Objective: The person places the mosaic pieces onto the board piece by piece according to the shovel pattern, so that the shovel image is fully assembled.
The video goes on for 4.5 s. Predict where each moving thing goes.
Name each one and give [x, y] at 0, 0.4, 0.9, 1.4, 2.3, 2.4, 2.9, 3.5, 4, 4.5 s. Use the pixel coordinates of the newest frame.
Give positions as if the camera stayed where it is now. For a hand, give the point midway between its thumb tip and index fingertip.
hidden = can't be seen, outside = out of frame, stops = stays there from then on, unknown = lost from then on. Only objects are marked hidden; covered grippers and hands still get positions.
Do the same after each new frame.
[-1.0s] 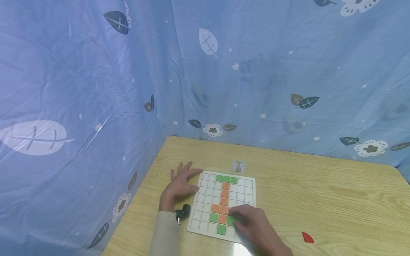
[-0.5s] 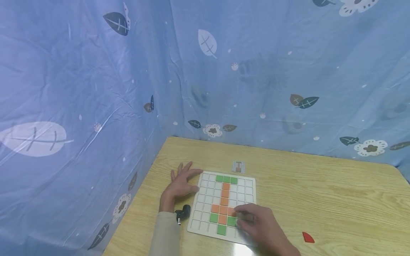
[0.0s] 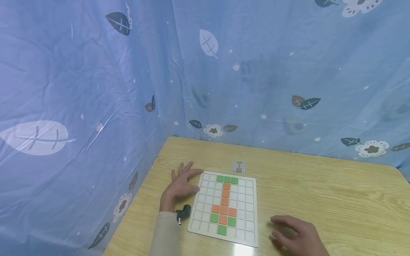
red quarter-circle mosaic piece: [308, 237] [308, 236] [305, 241] [302, 241] [302, 241] [302, 241] [301, 238] [263, 226] [240, 227] [233, 232]
right hand: [274, 229] [307, 236] [306, 244] [298, 243] [298, 243] [297, 243] [295, 240] [261, 228] [235, 231] [228, 235]

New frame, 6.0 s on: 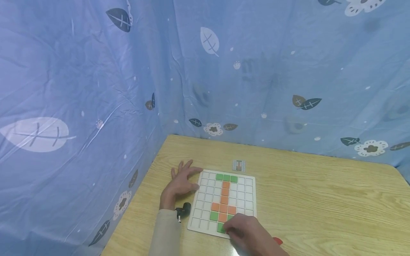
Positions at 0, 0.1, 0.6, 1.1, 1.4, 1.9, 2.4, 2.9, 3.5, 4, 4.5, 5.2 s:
red quarter-circle mosaic piece: [278, 241] [278, 241] [278, 241] [278, 241] [278, 241] [273, 242] [271, 242] [266, 241] [263, 241] [263, 236] [263, 233] [264, 230]
right hand: [229, 235] [229, 235] [239, 231] [281, 240] [286, 246] [273, 246] [273, 247] [267, 244] [265, 244] [262, 237] [265, 236] [264, 233]

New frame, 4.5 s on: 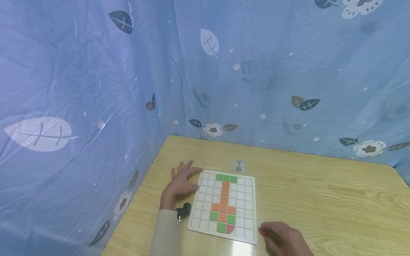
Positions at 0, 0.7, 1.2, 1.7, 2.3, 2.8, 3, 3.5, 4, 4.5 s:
red quarter-circle mosaic piece: [263, 233] [264, 229] [238, 223] [218, 225] [213, 224] [212, 224] [212, 224] [214, 225] stops
right hand: [264, 236] [264, 232] [240, 227] [217, 229] [214, 230] [212, 229] [213, 230] [215, 231] [215, 230] [223, 224]

